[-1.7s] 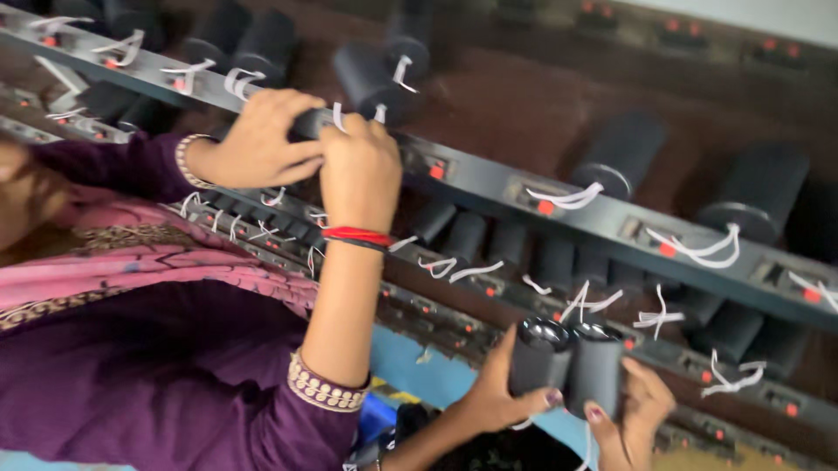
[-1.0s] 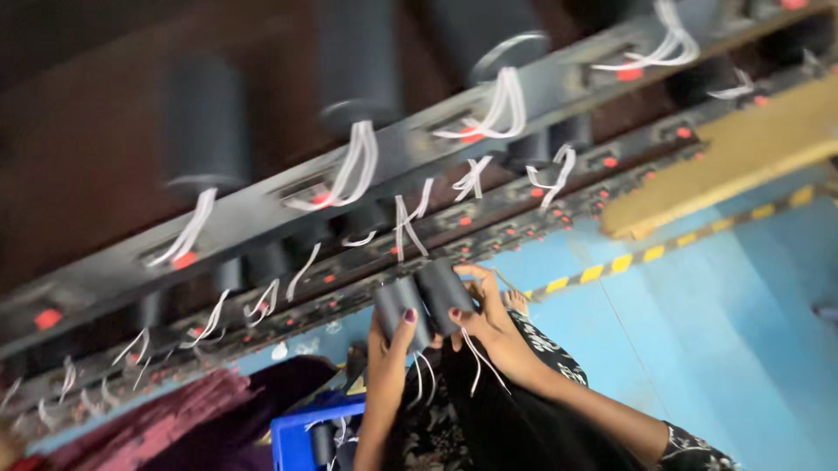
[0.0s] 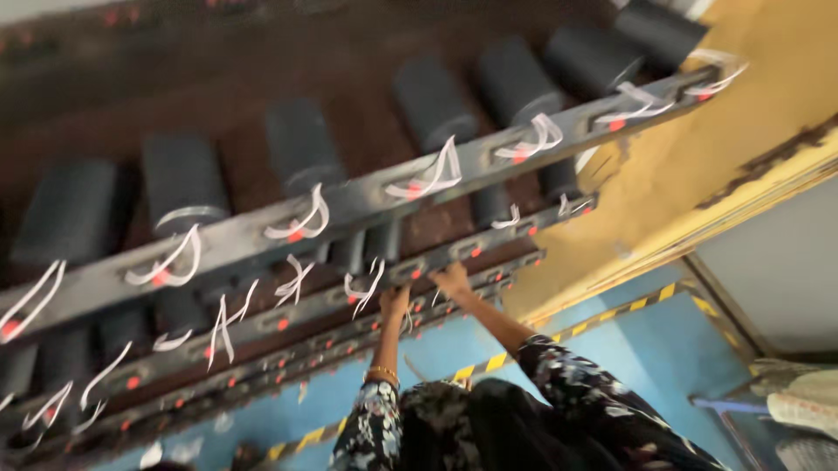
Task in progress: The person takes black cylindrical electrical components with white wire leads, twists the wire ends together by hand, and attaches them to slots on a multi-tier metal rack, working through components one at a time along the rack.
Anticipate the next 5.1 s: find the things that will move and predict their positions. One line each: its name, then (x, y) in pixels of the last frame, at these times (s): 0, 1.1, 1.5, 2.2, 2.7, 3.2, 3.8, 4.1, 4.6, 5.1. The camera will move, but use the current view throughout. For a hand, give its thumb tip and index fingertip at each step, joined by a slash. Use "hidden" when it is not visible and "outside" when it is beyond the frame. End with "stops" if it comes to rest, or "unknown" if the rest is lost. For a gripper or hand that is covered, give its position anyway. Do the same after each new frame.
black cylindrical capacitor with white leads: (559, 179) (559, 179) (540, 205) (551, 185) (547, 188) (550, 186) (559, 180) (561, 179) (559, 179) (553, 182)
left hand: (422, 262)/(405, 261) (453, 315)/(450, 310) (568, 231)/(565, 199) (571, 221)/(570, 216) (554, 228)/(559, 221) (567, 228)/(567, 218) (559, 218)/(560, 211) (567, 216)/(568, 209) (575, 215)/(577, 207) (574, 214)/(575, 206)
right hand: (409, 259)/(421, 252) (564, 237)/(563, 216) (576, 222)/(567, 215) (584, 214)/(584, 205) (578, 216)/(568, 218) (574, 216)/(569, 221) (588, 206)/(581, 199) (591, 204)/(587, 196) (584, 205)/(587, 197) (582, 200)/(572, 201)

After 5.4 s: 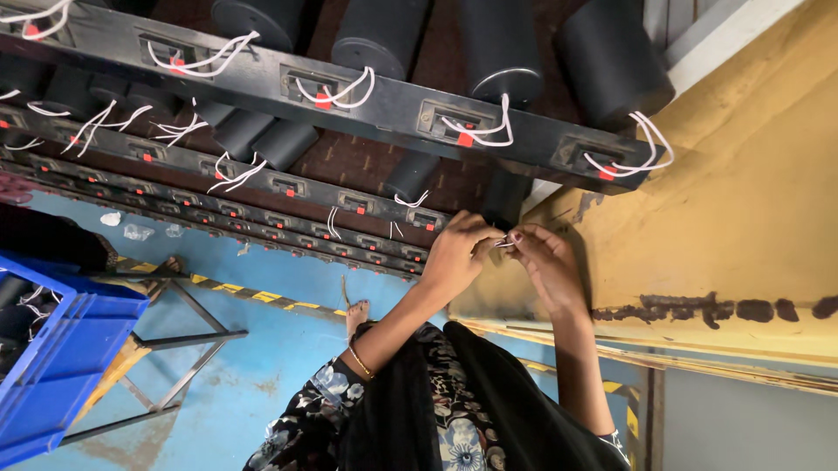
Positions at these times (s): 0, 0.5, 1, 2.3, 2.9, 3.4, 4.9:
left hand: (493, 243)/(500, 236) (492, 245)/(499, 238) (496, 244)/(501, 237) (510, 248)/(487, 253) (507, 251)/(488, 256) (499, 244)/(484, 254) (496, 244)/(500, 238)
right hand: (522, 237)/(514, 233) (520, 239)/(511, 237) (522, 235)/(513, 232) (516, 251)/(522, 248) (510, 247)/(520, 249) (533, 248)/(539, 229) (505, 248)/(506, 241)

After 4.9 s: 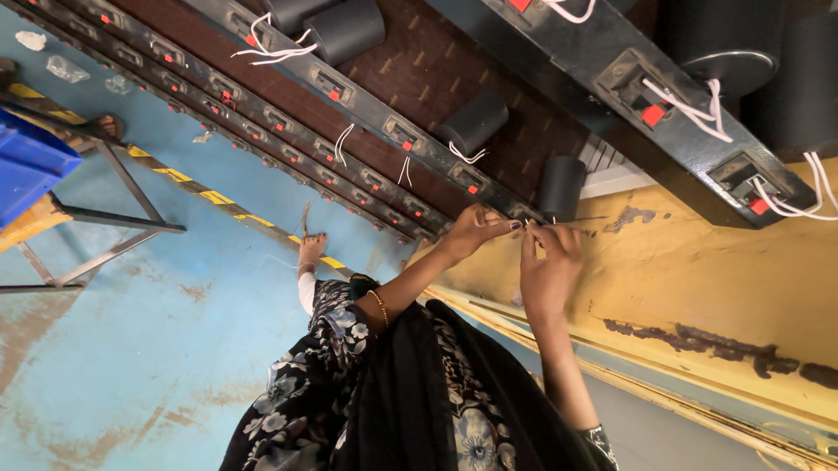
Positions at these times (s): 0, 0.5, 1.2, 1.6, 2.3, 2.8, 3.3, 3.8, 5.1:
black cylindrical capacitor with white leads: (475, 122) (475, 122) (475, 122) (476, 121) (492, 111) (492, 115) (489, 118) stops
left hand: (512, 225)/(515, 220) (514, 224)/(519, 211) (477, 234)/(472, 234) (461, 169)/(467, 147) (492, 167)/(492, 160) (496, 173)/(493, 166) (490, 176)/(492, 167) stops
right hand: (527, 233)/(531, 226) (528, 232)/(530, 228) (516, 206)/(520, 190) (493, 158)/(486, 155) (519, 167)/(517, 158) (513, 167)/(518, 163) (518, 165)/(510, 166) (516, 166)/(509, 166) (512, 163)/(503, 165)

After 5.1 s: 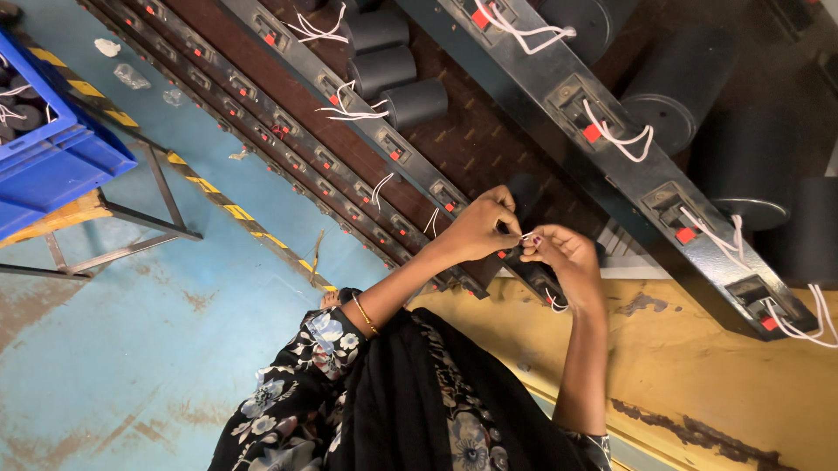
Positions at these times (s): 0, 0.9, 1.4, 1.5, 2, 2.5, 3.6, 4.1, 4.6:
black cylindrical capacitor with white leads: (521, 195) (521, 194) (522, 194) (521, 194) (522, 194) (523, 196) (523, 196) (536, 218) (539, 221)
left hand: (515, 242)/(517, 236) (515, 240)/(519, 235) (515, 241)/(519, 235) (515, 240)/(519, 234) (517, 242)/(518, 236) (517, 244)/(517, 239) (522, 232)/(525, 226) (498, 253)/(498, 254) (502, 255)/(484, 245)
right hand: (537, 235)/(528, 235) (534, 236)/(527, 234) (538, 236)/(531, 236) (537, 236)/(530, 236) (545, 234)/(540, 229) (535, 231)/(534, 226) (531, 243)/(529, 223) (533, 253)/(533, 249) (507, 262)/(517, 264)

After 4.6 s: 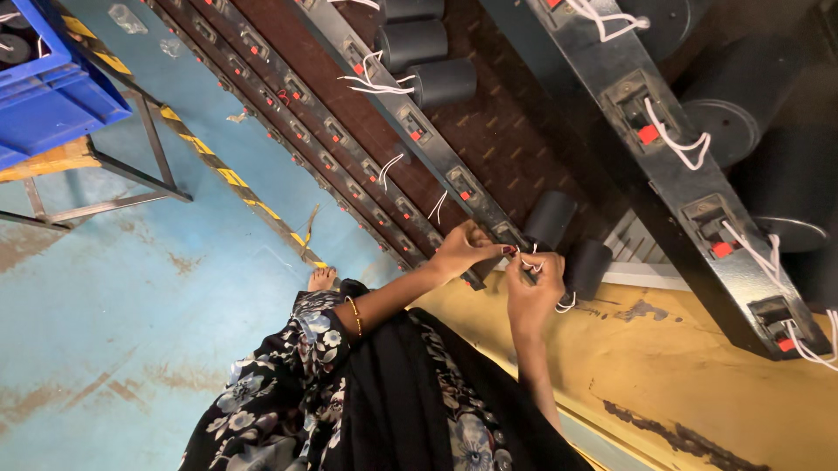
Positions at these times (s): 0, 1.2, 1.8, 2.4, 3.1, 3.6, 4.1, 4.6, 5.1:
black cylindrical capacitor with white leads: (444, 82) (444, 82) (444, 82) (444, 82) (444, 82) (444, 82) (444, 82) (440, 84) (454, 97)
left hand: (506, 249)/(487, 237) (497, 245)/(495, 228) (496, 242)/(498, 221) (496, 239)/(491, 231) (493, 238)/(494, 226) (492, 238)/(496, 223) (441, 210)/(447, 197) (360, 94)/(368, 78) (446, 142)/(451, 134)
right hand: (513, 257)/(522, 260) (512, 250)/(518, 247) (504, 244)/(514, 251) (504, 244)/(513, 249) (502, 244)/(511, 246) (502, 245)/(509, 247) (515, 240)/(518, 228) (384, 110)/(384, 82) (450, 151)/(452, 140)

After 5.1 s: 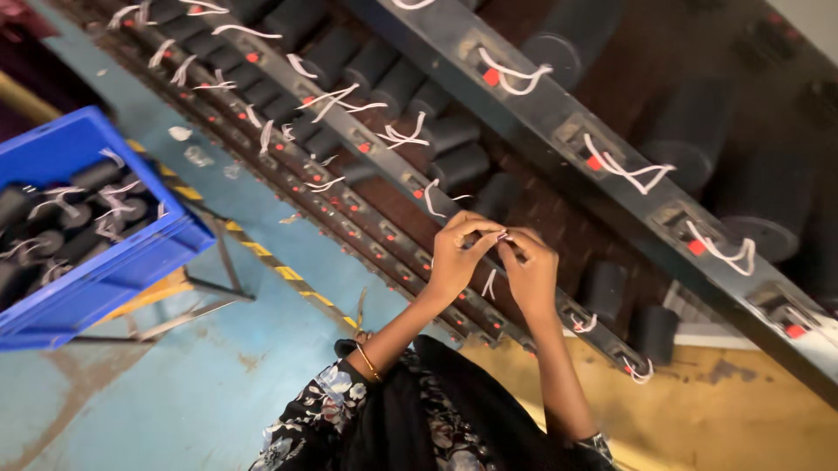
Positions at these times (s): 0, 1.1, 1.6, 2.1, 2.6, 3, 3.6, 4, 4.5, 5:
black cylindrical capacitor with white leads: (498, 198) (556, 244) (569, 260) stops
left hand: (498, 236)/(500, 229) (534, 271)/(536, 273) (517, 290)/(502, 285) (520, 290)/(498, 286) (515, 281)/(496, 281) (516, 280)/(509, 276) (526, 296)/(537, 300) (532, 295)/(541, 302) (534, 291)/(538, 299) (520, 280)/(508, 281)
right hand: (502, 243)/(502, 233) (553, 283)/(552, 281) (533, 300)/(545, 306) (527, 295)/(537, 301) (556, 310)/(555, 300) (547, 287)/(551, 286) (536, 304)/(543, 299) (540, 305)/(542, 296) (543, 301)/(542, 291) (538, 287)/(542, 285)

